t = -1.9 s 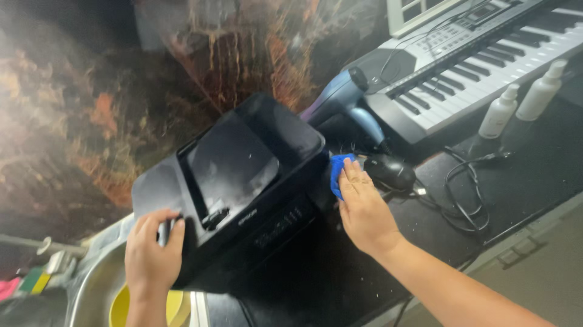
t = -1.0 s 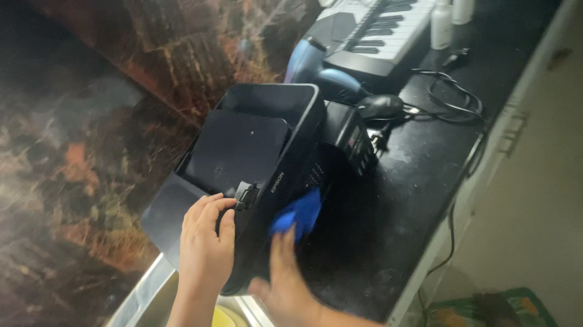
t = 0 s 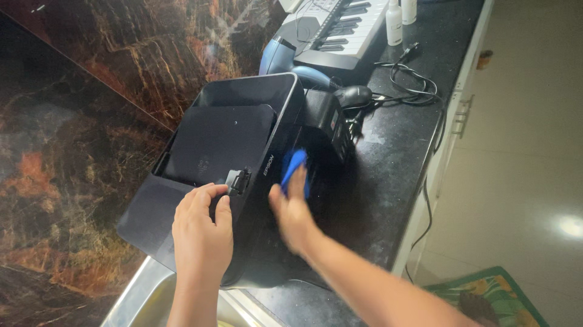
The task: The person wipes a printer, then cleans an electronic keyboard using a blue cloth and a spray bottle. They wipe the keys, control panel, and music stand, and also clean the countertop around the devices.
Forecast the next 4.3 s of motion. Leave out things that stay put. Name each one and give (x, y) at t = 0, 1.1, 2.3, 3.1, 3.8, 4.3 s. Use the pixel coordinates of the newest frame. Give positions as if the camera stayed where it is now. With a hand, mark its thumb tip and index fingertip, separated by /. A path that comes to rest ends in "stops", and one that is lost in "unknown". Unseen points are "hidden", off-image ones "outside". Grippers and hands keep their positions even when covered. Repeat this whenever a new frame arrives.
blue cloth: (295, 172) (306, 174) (436, 114) (383, 73) (398, 52) (423, 17)
left hand: (225, 199)/(222, 189) (220, 202)/(220, 194) (416, 134)/(385, 116) (382, 66)/(383, 59) (397, 57)/(388, 47) (417, 14)/(410, 14)
right hand: (275, 187)/(299, 162) (305, 195)/(303, 171) (459, 110)/(431, 100) (430, 43)/(415, 39) (412, 34)/(407, 3) (438, 13)/outside

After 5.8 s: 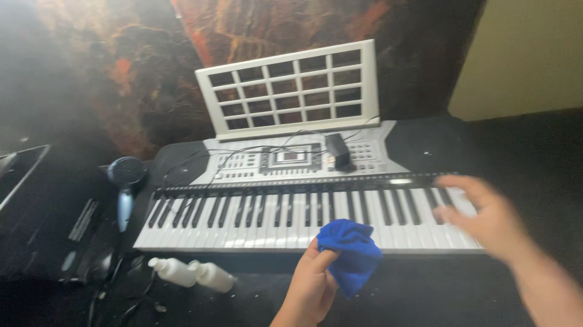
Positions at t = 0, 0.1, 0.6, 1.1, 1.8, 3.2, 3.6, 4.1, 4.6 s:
blue cloth: (350, 253) (331, 258) (216, 280) (254, 314) (320, 316) (280, 308) (276, 275) (137, 265) (95, 308)
left hand: (338, 247)/(343, 230) (319, 250)/(325, 234) (195, 319)/(205, 281) outside outside/(287, 323) (251, 259)/(299, 259) (258, 267)/(287, 259) (96, 289)/(132, 262) (77, 318)/(96, 299)
right hand: (441, 215)/(444, 190) (368, 268)/(356, 228) (230, 248)/(231, 252) (297, 289)/(300, 291) (352, 316)/(352, 304) (248, 296)/(253, 289) (270, 264)/(276, 248) (213, 229)/(219, 212) (204, 271)/(204, 267)

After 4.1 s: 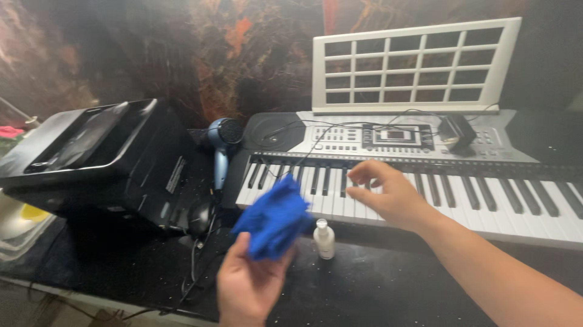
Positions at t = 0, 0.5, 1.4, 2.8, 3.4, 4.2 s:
blue cloth: (273, 218) (199, 258) (213, 262) (298, 229) (402, 229) (516, 211)
white spray bottle: (280, 233) (280, 233) (280, 233) (337, 276) (473, 249) outside
white spray bottle: (323, 240) (329, 248) (215, 221) (211, 228) hidden hidden
left hand: (242, 233)/(265, 215) (186, 264)/(198, 250) (198, 268)/(212, 254) (284, 228)/(301, 214) (388, 224)/(402, 214) (492, 190)/(519, 193)
right hand: (349, 194)/(350, 179) (330, 235)/(326, 232) (215, 220)/(202, 206) (311, 239)/(305, 227) (463, 244)/(461, 222) outside

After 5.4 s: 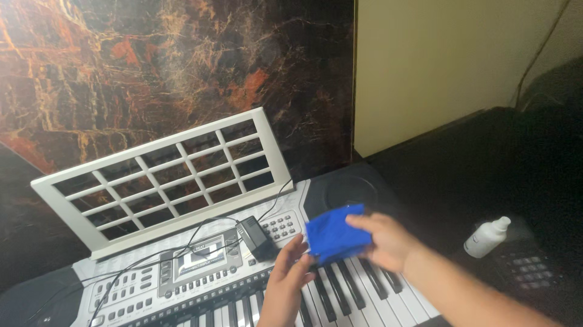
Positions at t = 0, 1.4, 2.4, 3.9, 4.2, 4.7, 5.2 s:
blue cloth: (335, 233) (318, 184) (350, 174) (385, 201) (417, 252) (398, 222) (458, 310)
left hand: (306, 257)/(303, 239) (333, 283)/(300, 240) (328, 281)/(298, 240) (317, 272)/(293, 236) (315, 273)/(292, 236) (326, 277)/(301, 238) (381, 320)/(356, 270)
right hand: (353, 216)/(341, 218) (304, 212)/(311, 174) (339, 193)/(353, 160) (373, 226)/(392, 187) (411, 294)/(425, 231) (384, 248)/(403, 205) outside/(456, 301)

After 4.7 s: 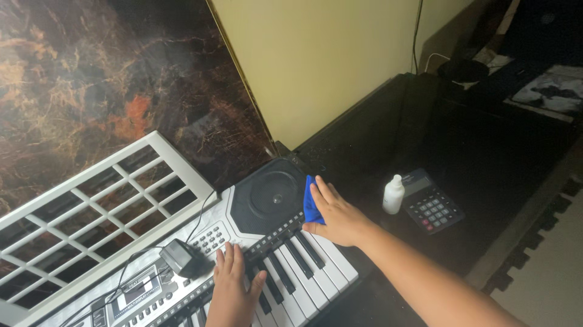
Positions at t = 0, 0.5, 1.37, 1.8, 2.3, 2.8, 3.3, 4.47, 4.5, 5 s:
blue cloth: (312, 201) (377, 262) (278, 274) (277, 268) (272, 263) (277, 262) (250, 268) (303, 212) (300, 213) (256, 285)
white spray bottle: (394, 195) (394, 195) (389, 192) (385, 194) (332, 281) (334, 254) (386, 187) (386, 194) stops
left hand: (265, 272)/(235, 243) (307, 295)/(281, 257) (261, 272)/(277, 261) (275, 281)/(278, 261) (277, 282)/(276, 255) (277, 283)/(276, 254) (230, 269)/(245, 256) (224, 326)/(212, 306) outside/(213, 307) (229, 326)/(217, 305)
right hand: (304, 228)/(315, 183) (393, 283)/(374, 254) (380, 192)/(396, 170) (381, 182)/(380, 160) (296, 265)/(283, 252) (308, 239)/(300, 225) (381, 171)/(385, 158) (314, 221)/(307, 206) (310, 224)/(300, 207) (278, 273)/(249, 276)

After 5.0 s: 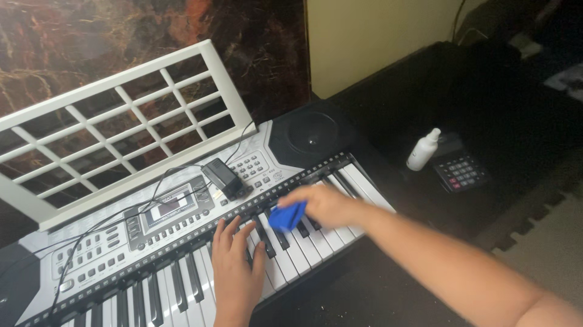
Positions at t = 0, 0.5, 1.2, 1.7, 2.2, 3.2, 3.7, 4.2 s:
blue cloth: (287, 215) (348, 176) (364, 221) (319, 185) (354, 241) (320, 190) (250, 157) (232, 171)
black power adapter with cord: (222, 178) (222, 178) (222, 178) (222, 178) (222, 178) (218, 179) (158, 175) (78, 234)
left hand: (261, 246)/(251, 226) (273, 245)/(267, 225) (267, 251)/(262, 231) (275, 249)/(270, 229) (272, 253)/(267, 236) (238, 181)/(203, 159) (182, 179)/(147, 152) (109, 240)/(69, 208)
right hand: (310, 208)/(281, 206) (343, 210)/(347, 173) (378, 234)/(362, 223) (324, 208)/(309, 189) (371, 250)/(349, 236) (330, 189)/(314, 184) (257, 178)/(237, 165) (233, 162)/(223, 162)

